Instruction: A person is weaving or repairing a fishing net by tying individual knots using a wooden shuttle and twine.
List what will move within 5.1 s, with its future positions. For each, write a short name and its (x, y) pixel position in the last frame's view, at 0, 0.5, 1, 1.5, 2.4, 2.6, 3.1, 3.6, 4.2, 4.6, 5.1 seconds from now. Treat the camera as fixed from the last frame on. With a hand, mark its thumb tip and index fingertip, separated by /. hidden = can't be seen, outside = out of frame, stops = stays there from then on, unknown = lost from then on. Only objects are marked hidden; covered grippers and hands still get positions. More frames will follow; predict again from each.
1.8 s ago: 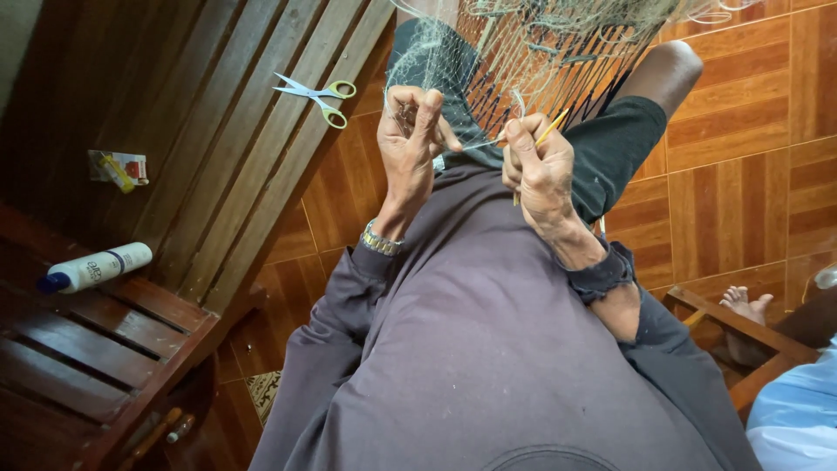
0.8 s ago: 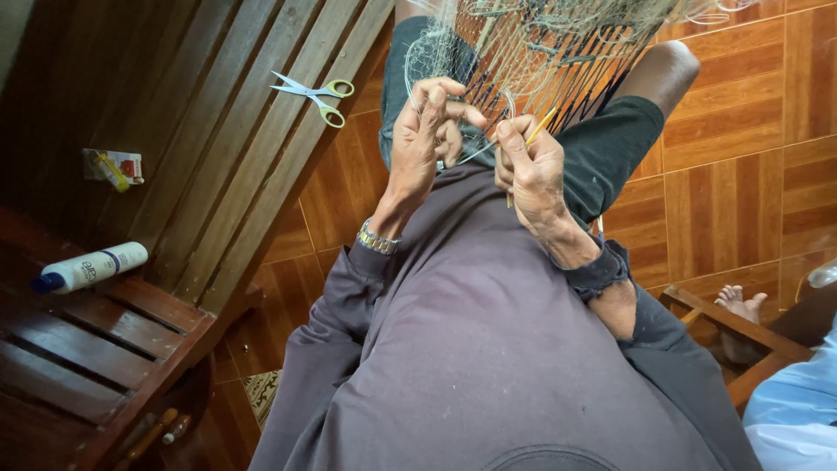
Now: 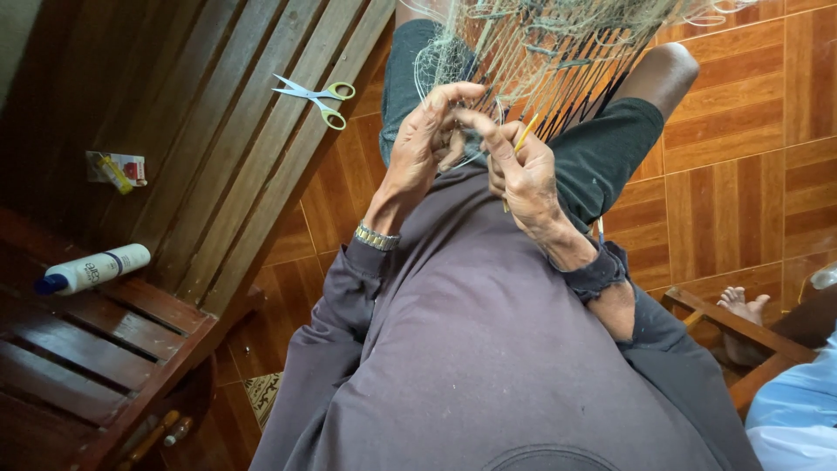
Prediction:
yellow wooden netting shuttle: (521, 140) (519, 140) (519, 141) (564, 155) (711, 136) (715, 128) (633, 154) (573, 172) (590, 160) (554, 192) (555, 179)
left hand: (442, 97)/(480, 91) (435, 96)/(481, 90) (436, 99)/(487, 92) (422, 98)/(472, 72) (424, 94)/(462, 101) (425, 90)/(441, 114) (413, 90)/(428, 126) (413, 92)/(420, 136) (415, 92)/(425, 140) (421, 107)/(420, 141) (450, 132)/(434, 153)
right hand: (493, 133)/(491, 150) (490, 136)/(494, 152) (488, 137)/(463, 126) (530, 148)/(520, 168) (790, 101)/(723, 126) (774, 94)/(710, 121) (551, 144)/(545, 131) (522, 175)/(543, 202) (526, 158)/(535, 192) (505, 188)/(522, 215) (504, 181)/(519, 201)

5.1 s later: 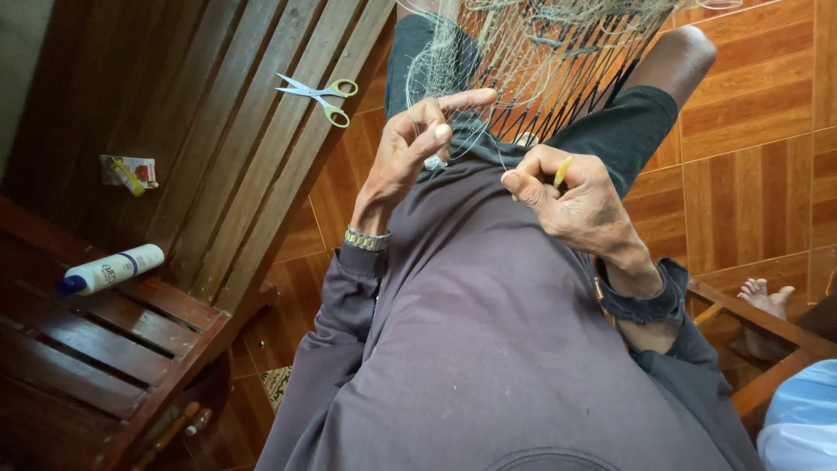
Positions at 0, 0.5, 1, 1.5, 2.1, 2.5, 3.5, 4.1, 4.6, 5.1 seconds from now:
yellow wooden netting shuttle: (561, 174) (533, 216) (524, 223) (514, 231) (518, 245) (631, 205) (499, 174) (484, 146) (472, 155) (486, 164)
left hand: (451, 128)/(435, 150) (437, 119)/(434, 146) (423, 115)/(426, 138) (460, 140)/(419, 132) (460, 136)/(423, 129) (455, 137)/(420, 130) (463, 145)/(431, 140) (464, 142)/(431, 133) (458, 148)/(434, 134) (435, 119)/(423, 126)
right hand: (508, 177)/(524, 197) (482, 219)/(487, 226) (475, 224)/(480, 230) (485, 214)/(471, 206) (491, 228)/(474, 208) (592, 186)/(582, 157) (489, 159)/(486, 159) (492, 154)/(487, 148) (483, 166)/(488, 157) (493, 179)/(499, 158)

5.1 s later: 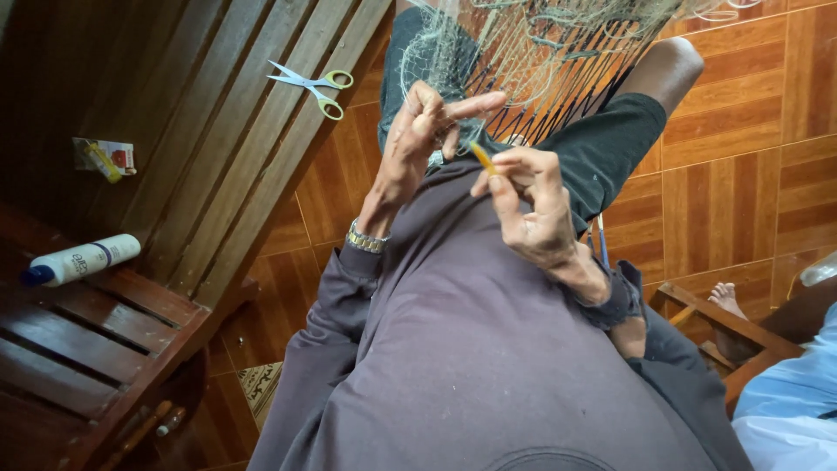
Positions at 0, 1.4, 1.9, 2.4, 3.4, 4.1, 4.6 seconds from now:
yellow wooden netting shuttle: (488, 164) (500, 144) (508, 138) (647, 101) (808, 89) (752, 109) (746, 148)
left hand: (440, 116)/(426, 123) (482, 136)/(450, 128) (482, 140)/(456, 133) (459, 132)/(449, 129) (442, 136)/(435, 128) (440, 136)/(432, 131) (466, 142)/(442, 128)
right hand: (494, 178)/(501, 158) (493, 148)/(501, 124) (484, 128)/(487, 120) (715, 84)/(741, 43) (699, 76)/(703, 89) outside/(804, 72) outside/(763, 119)

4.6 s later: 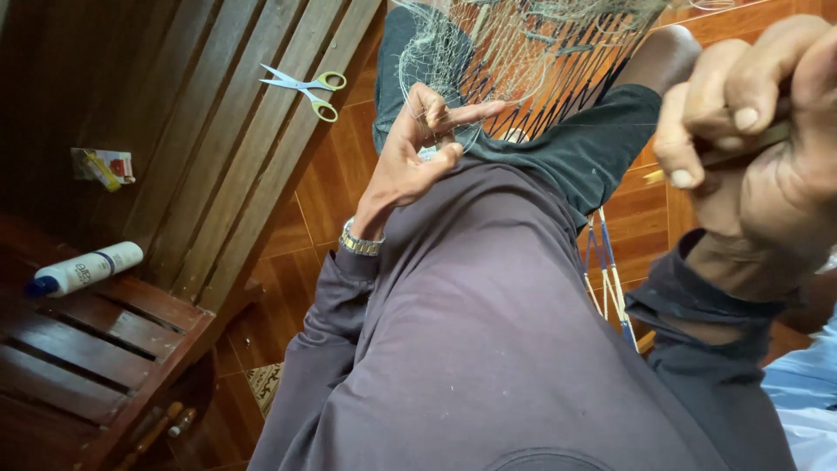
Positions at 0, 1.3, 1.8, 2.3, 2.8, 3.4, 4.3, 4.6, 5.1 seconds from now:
yellow wooden netting shuttle: (739, 148) hidden (722, 214) (556, 135) (579, 170) (525, 111) (549, 21) (560, 3) (584, 1)
left hand: (458, 143)/(433, 130) (445, 140)/(426, 129) (451, 139)/(432, 128) (456, 134)/(430, 127) (461, 128)/(426, 125) (453, 124)/(426, 124) (463, 136)/(424, 134) (463, 138)/(425, 138) (468, 143)/(429, 139)
right hand: (833, 49)/(757, 117) (584, 176)/(601, 126) (612, 225)/(595, 245) (493, 167)/(489, 121) (520, 160)/(526, 131) (526, 106)/(511, 112) (474, 65)/(495, 97) (479, 69)/(494, 96) (473, 67)/(491, 103)

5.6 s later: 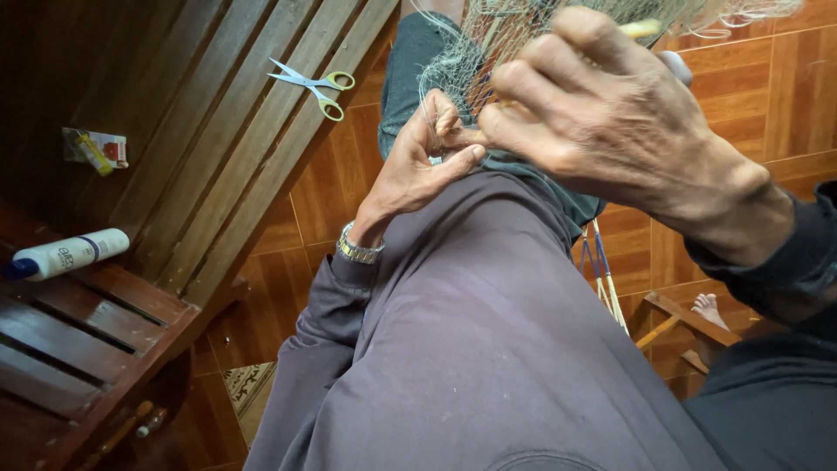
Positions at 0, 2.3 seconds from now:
yellow wooden netting shuttle: (632, 30) (508, 79)
left hand: (480, 148)/(444, 136) (460, 114)/(448, 133)
right hand: (507, 73)/(519, 110) (541, 83)/(531, 87)

